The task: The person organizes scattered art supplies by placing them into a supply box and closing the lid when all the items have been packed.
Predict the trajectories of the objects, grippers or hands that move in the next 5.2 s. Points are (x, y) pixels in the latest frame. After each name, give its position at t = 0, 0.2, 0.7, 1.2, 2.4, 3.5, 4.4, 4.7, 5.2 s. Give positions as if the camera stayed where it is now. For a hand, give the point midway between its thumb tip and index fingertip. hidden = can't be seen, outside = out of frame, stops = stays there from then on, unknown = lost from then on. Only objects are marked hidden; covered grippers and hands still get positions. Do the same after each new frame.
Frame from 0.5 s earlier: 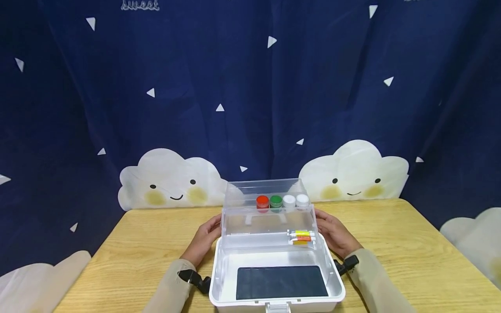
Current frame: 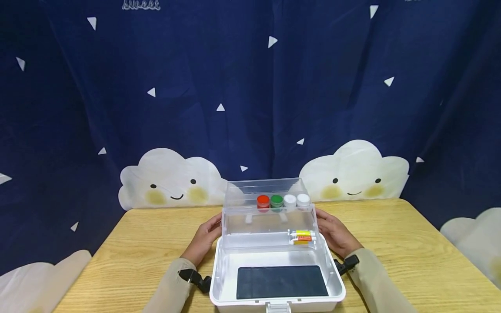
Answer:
white supply box with clear lid: (273, 248) (273, 248) (273, 248) (273, 248) (272, 243) (272, 238) stops
left hand: (228, 218) (228, 218) (228, 215) (227, 212) (226, 208) (225, 206) (222, 213) (222, 213) (216, 201)
right hand: (312, 213) (312, 213) (314, 211) (315, 208) (318, 202) (318, 198) (320, 200) (324, 198) (328, 190)

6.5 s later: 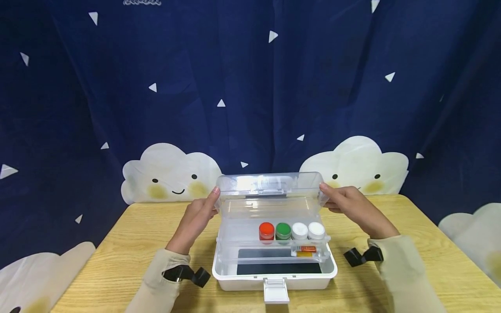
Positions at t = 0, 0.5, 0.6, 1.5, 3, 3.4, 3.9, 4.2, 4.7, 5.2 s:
white supply box with clear lid: (272, 233) (271, 230) (272, 229) (271, 222) stops
left hand: (223, 193) (222, 195) (221, 195) (226, 200) (229, 216) (228, 218) stops
right hand: (320, 191) (320, 193) (321, 193) (316, 199) (318, 217) stops

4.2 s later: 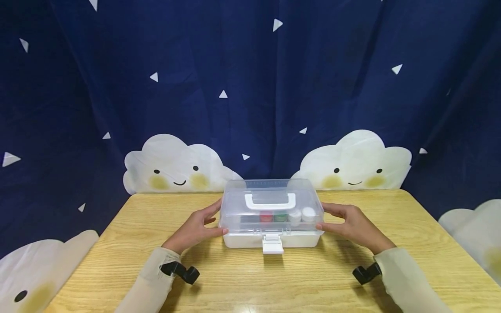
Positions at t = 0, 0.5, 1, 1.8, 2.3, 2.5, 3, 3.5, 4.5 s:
left hand: (230, 211) (230, 213) (230, 213) (230, 216) (229, 218) (229, 219) (226, 207) (247, 217) (265, 230)

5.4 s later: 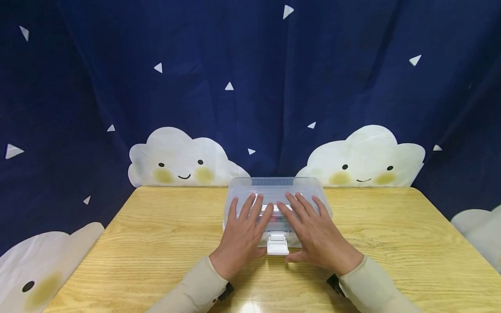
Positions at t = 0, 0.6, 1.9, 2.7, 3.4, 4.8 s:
right hand: (285, 232) (282, 232) (280, 224) (281, 221) stops

